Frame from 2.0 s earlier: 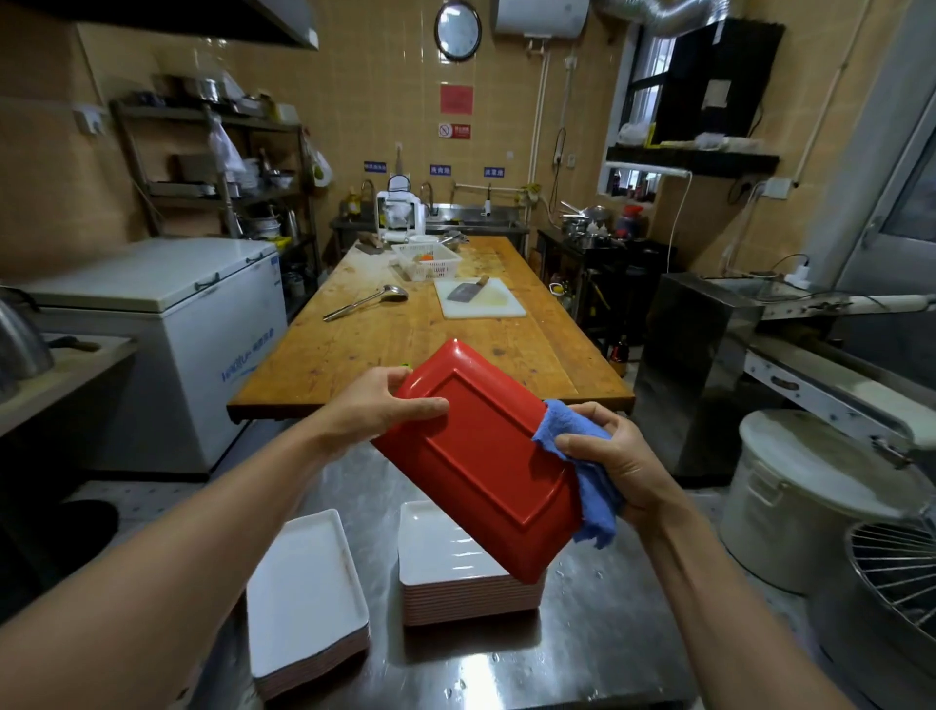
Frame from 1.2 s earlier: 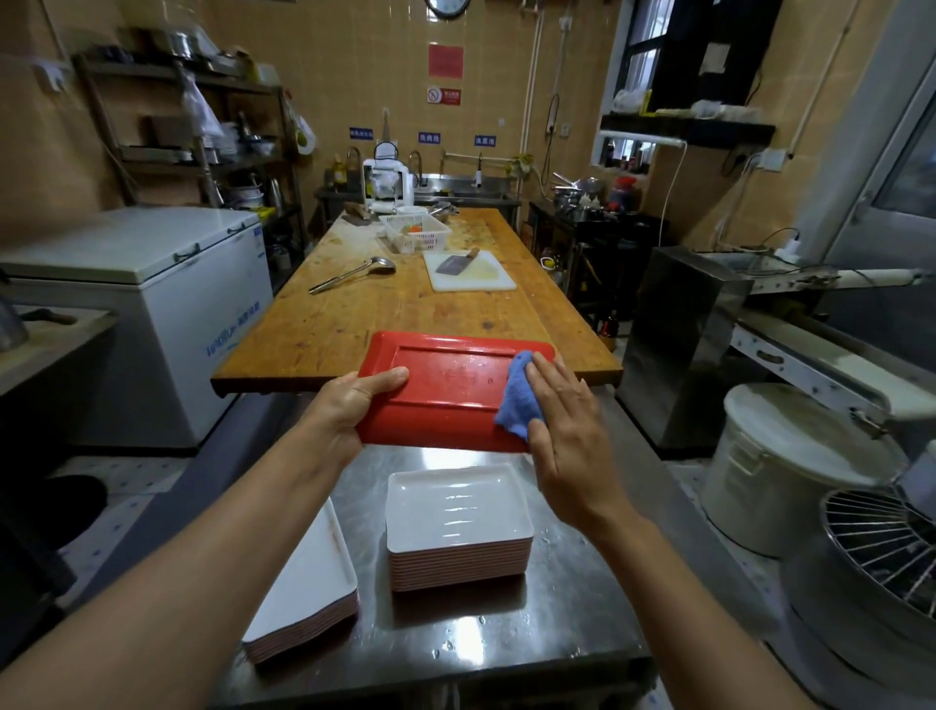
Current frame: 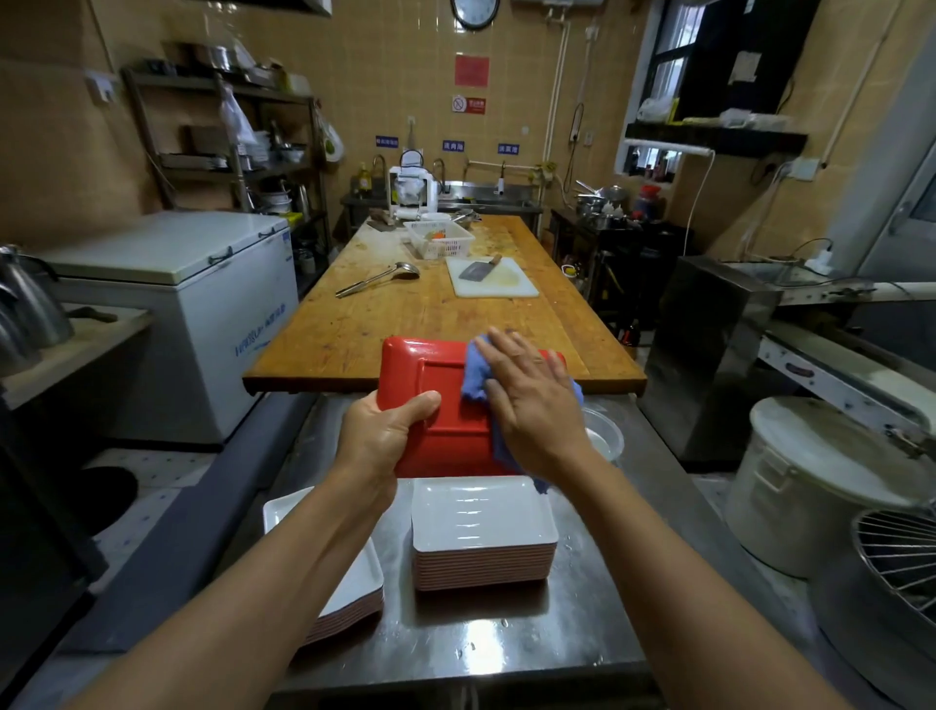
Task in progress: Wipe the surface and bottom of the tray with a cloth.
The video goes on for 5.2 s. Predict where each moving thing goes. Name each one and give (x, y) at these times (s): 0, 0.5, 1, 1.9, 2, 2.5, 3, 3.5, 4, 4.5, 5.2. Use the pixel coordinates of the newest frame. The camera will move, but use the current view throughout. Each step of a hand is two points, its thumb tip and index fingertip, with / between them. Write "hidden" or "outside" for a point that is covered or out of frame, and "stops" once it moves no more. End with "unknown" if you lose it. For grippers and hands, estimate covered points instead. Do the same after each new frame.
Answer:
blue cloth: (486, 381) (528, 419) (461, 439) (410, 495) (413, 505) (434, 521) (444, 524) (464, 514) (512, 481) (496, 490) (424, 512)
red and white rectangular tray: (465, 407) (450, 418) (401, 429) (316, 513) (320, 526) (328, 563) (324, 554) (317, 546) stops
left hand: (439, 397)/(429, 385) (420, 414)/(406, 406) (370, 428)/(355, 420) (291, 542)/(295, 545) (295, 554)/(302, 568) (318, 592)/(326, 607) (327, 646)/(316, 616) (374, 573)/(335, 578) (418, 521)/(409, 500) (417, 525)/(413, 506) (422, 526)/(423, 510)
right hand: (487, 378)/(474, 332) (523, 415)/(544, 378) (467, 457)/(462, 402) (417, 470)/(400, 468) (422, 477)/(404, 474) (438, 496)/(427, 493) (447, 498)/(438, 493) (472, 492)/(463, 484) (516, 479)/(520, 476) (512, 482)/(507, 475) (442, 513)/(425, 511)

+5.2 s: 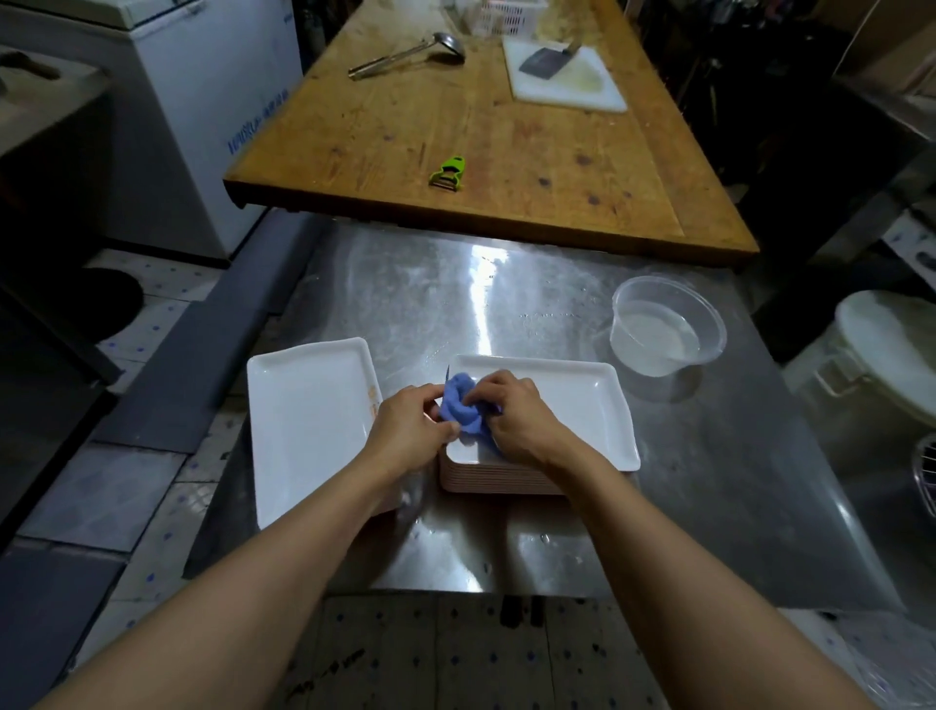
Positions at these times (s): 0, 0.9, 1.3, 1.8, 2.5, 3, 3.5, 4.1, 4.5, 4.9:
blue cloth: (462, 405) (581, 444) (559, 392) (525, 458) (686, 470) (709, 504) (761, 459) (737, 211) (660, 186) (743, 315)
red and white rectangular tray: (544, 413) (544, 413) (544, 413) (544, 413) (567, 423) (585, 427) (716, 422) (703, 455) (725, 506) (765, 452)
left hand: (459, 427)/(462, 405) (444, 415)/(442, 398) (448, 411)/(443, 392) (435, 409)/(439, 395) (534, 439)/(516, 406) (529, 461)/(546, 464) (608, 380)/(602, 389) (554, 327)/(576, 348) (556, 320)/(583, 339) (546, 313)/(583, 327)
right hand: (486, 411)/(462, 403) (594, 445)/(586, 450) (564, 427)/(557, 376) (540, 462)/(507, 443) (720, 463)/(689, 456) (737, 486)/(710, 470) (802, 438)/(782, 407) (744, 216)/(773, 115) (685, 180)/(643, 102) (829, 182)/(848, 111)

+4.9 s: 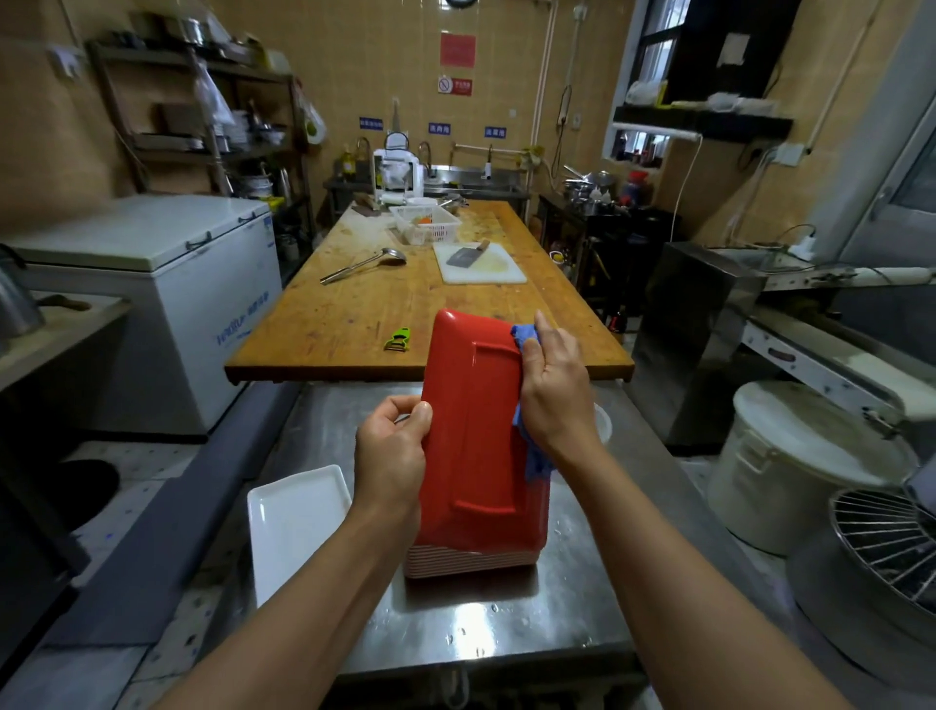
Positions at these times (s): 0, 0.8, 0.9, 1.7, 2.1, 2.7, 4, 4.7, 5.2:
blue cloth: (526, 395) (547, 455) (562, 457) (564, 383) (533, 423) (449, 401) (461, 496) (425, 523) (434, 529)
red and white rectangular tray: (486, 432) (476, 386) (479, 391) (481, 415) (468, 405) (476, 414) (306, 427) (296, 540) (313, 551)
left hand: (423, 404)/(436, 406) (418, 382)/(430, 380) (411, 357)/(400, 362) (441, 378)/(441, 369) (432, 387)/(428, 387) (421, 379)/(425, 378) (269, 404)/(260, 392) (292, 568)/(304, 577) (301, 640)/(311, 616)
right hand: (530, 336)/(542, 306) (524, 407)/(522, 387) (534, 409)/(530, 387) (552, 376)/(554, 370) (552, 455)/(537, 396) (453, 407)/(438, 357) (463, 447)/(470, 455) (423, 470)/(426, 473) (433, 477)/(437, 484)

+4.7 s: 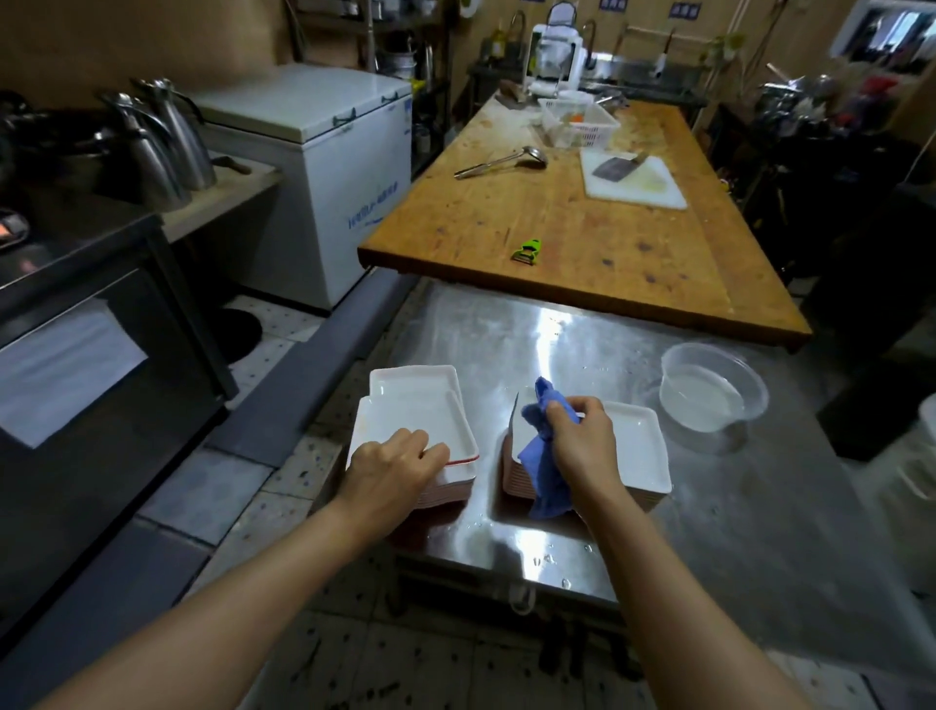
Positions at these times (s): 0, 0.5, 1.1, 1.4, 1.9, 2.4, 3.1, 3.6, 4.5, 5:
blue cloth: (544, 451) (551, 459) (555, 463) (572, 464) (622, 441) (605, 416) (529, 423) (534, 451) (580, 417) (598, 465)
left hand: (409, 456)/(419, 467) (403, 518)/(417, 502) (444, 528)/(415, 481) (486, 449)/(455, 421) (514, 434)/(508, 422) (511, 438)/(518, 428) (514, 444)/(522, 432) (517, 422)/(520, 412) (515, 432)/(523, 413) (507, 433)/(517, 418)
right hand: (553, 396)/(554, 401) (560, 407)/(562, 415) (565, 409)/(567, 418) (587, 421)/(589, 423) (630, 440)/(637, 428) (614, 429)/(615, 410) (534, 441)/(525, 427) (552, 467)/(524, 446) (590, 454)/(585, 415) (629, 477)/(586, 461)

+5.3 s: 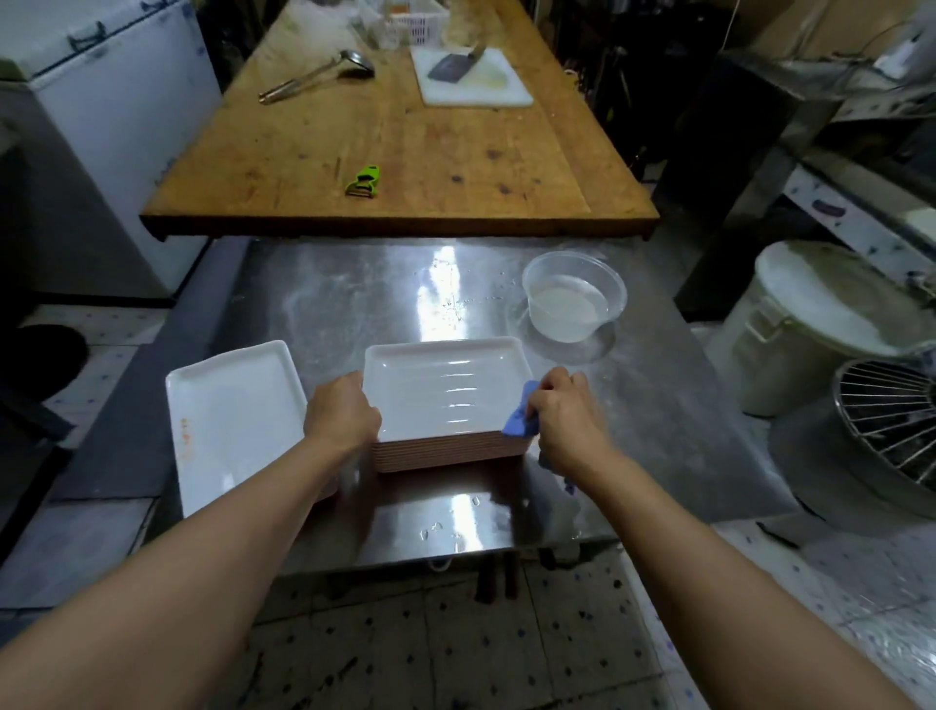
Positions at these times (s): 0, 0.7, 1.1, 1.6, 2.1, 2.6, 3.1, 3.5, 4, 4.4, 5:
blue cloth: (524, 416) (579, 454) (577, 438) (514, 261) (418, 126) (548, 216) (538, 316) (614, 308) (656, 305) (595, 275) (440, 266)
red and white rectangular tray: (448, 388) (455, 390) (453, 371) (457, 347) (460, 350) (455, 300) (430, 205) (474, 248) (453, 304) (453, 280) (489, 256)
left hand: (367, 408)/(369, 388) (431, 455)/(443, 452) (450, 367)/(439, 363) (398, 304)/(406, 317) (383, 267)/(395, 281) (359, 259)/(376, 260) (337, 200)/(351, 191) (349, 198)/(345, 213) (388, 137)/(411, 187) (356, 165)/(383, 193) (366, 163)/(406, 199)
right hand: (542, 404)/(531, 404) (606, 434)/(578, 412) (606, 410)/(586, 386) (550, 237)/(536, 175) (448, 136)/(430, 111) (583, 145)/(583, 154) (544, 238)/(559, 233) (596, 235)/(581, 231) (587, 233)/(569, 213) (598, 211)/(587, 162) (441, 311)/(444, 235)

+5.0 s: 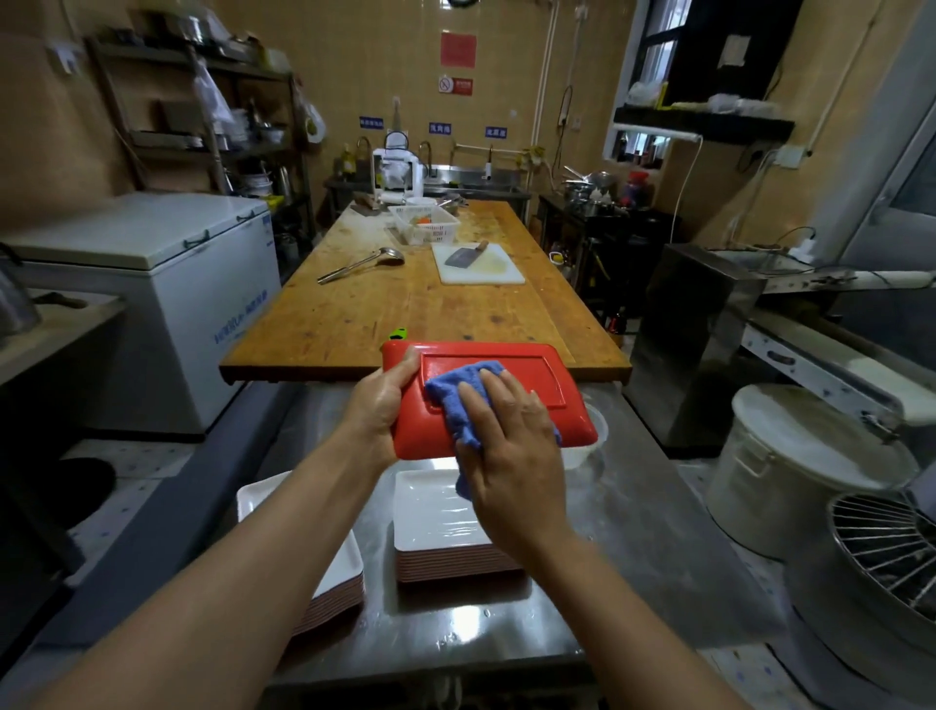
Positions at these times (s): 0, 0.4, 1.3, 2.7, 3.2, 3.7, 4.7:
blue cloth: (462, 403) (427, 374) (501, 451) (424, 512) (442, 524) (460, 512) (492, 474)
red and white rectangular tray: (490, 397) (480, 408) (407, 438) (296, 552) (300, 537) (290, 531) (290, 531)
left hand: (421, 348)/(441, 365) (410, 353)/(433, 360) (335, 395)/(360, 399) (291, 647)/(310, 616) (331, 655)/(312, 608) (363, 524)/(337, 521) (393, 524)/(392, 505)
right hand: (463, 427)/(464, 385) (422, 379)/(417, 331) (513, 419)/(503, 421) (422, 465)/(423, 475) (446, 479)/(447, 486) (466, 475)/(462, 487) (487, 483)/(487, 471)

